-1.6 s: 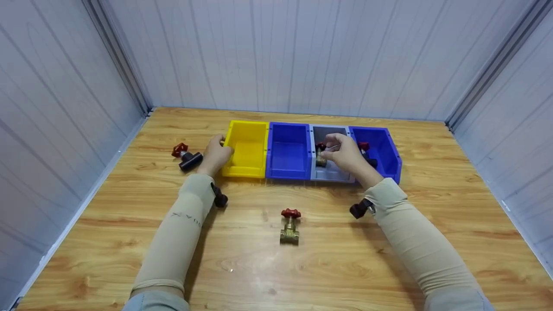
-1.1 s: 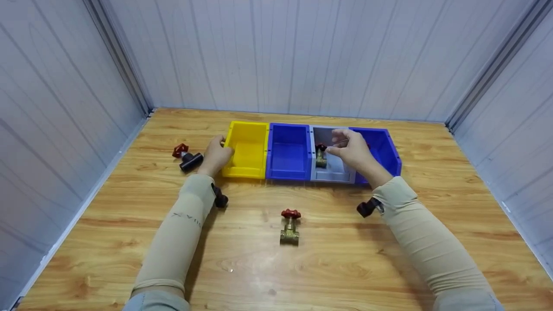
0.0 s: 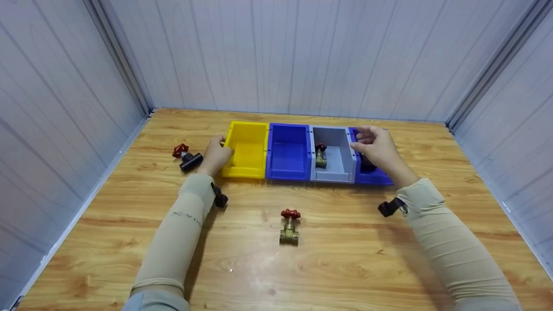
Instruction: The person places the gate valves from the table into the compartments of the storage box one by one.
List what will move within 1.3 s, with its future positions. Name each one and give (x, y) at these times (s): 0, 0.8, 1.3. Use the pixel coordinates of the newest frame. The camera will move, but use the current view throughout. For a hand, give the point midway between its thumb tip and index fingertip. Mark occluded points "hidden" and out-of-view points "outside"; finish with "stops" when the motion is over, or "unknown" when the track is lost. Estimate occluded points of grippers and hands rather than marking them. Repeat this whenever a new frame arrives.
right hand: (351, 136) (377, 136) (386, 137)

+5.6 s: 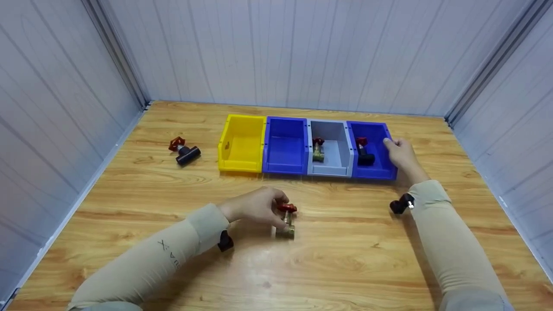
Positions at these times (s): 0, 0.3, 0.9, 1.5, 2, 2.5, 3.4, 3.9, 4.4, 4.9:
brass gate valve with red handwheel: (287, 222) (287, 221) (288, 221) (288, 219) (289, 217) (290, 210) (290, 191) (289, 184) (289, 176) (288, 168)
left hand: (286, 216) (287, 221) (287, 221) (287, 217) (289, 216) (289, 209) (291, 195) (289, 186) (289, 178) (288, 169)

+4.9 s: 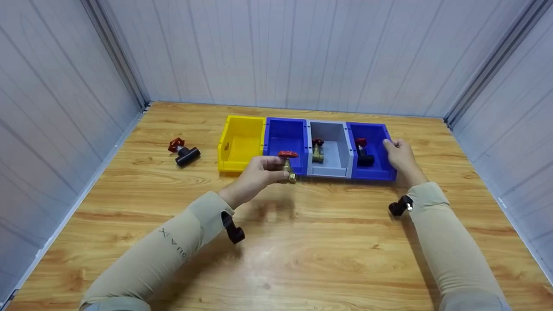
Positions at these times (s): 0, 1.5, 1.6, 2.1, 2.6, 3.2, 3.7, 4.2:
brass gate valve with red handwheel: (288, 168) (287, 141) (287, 140) (288, 136) stops
left hand: (288, 170) (286, 140) (287, 139) (288, 134) stops

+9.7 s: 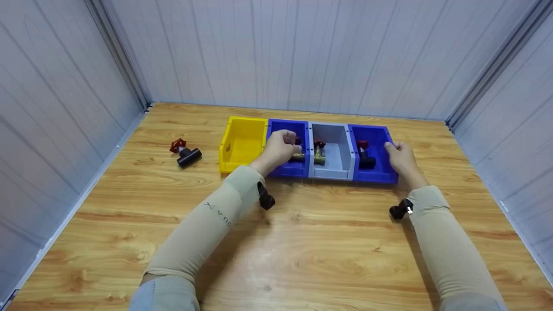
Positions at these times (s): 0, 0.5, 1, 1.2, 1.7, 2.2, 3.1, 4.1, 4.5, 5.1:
left hand: (296, 140) (292, 137) (288, 134) (282, 132) (267, 129) (249, 127) (224, 127) (199, 126) (186, 130) (179, 139)

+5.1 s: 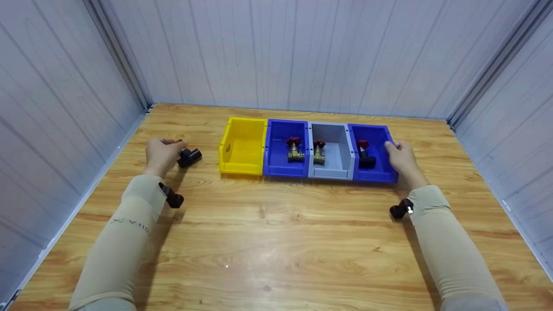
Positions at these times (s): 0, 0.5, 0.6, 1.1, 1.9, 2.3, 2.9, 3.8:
black gate valve with red handwheel: (186, 153) (186, 153) (186, 153) (186, 153) (188, 153) (186, 148) (187, 138) (199, 128)
left hand: (179, 139) (184, 150) (186, 151) (187, 150) (194, 154) (195, 150) (192, 134) (203, 123)

